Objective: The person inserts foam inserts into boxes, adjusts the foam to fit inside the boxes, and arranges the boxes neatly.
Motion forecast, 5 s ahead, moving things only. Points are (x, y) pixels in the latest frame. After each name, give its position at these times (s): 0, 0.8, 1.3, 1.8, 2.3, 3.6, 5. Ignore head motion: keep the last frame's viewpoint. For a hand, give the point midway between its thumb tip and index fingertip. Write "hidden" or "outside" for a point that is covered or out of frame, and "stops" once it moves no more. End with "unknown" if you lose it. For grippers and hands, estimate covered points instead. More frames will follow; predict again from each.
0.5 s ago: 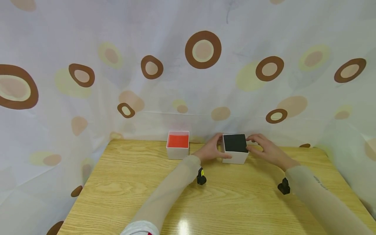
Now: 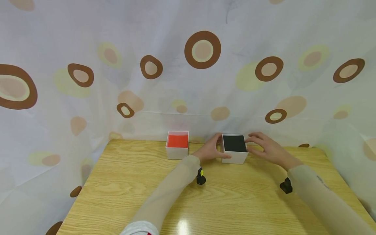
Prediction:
right hand: (248, 146) (245, 153) (243, 155) (232, 143) (228, 143) (233, 148) (243, 140)

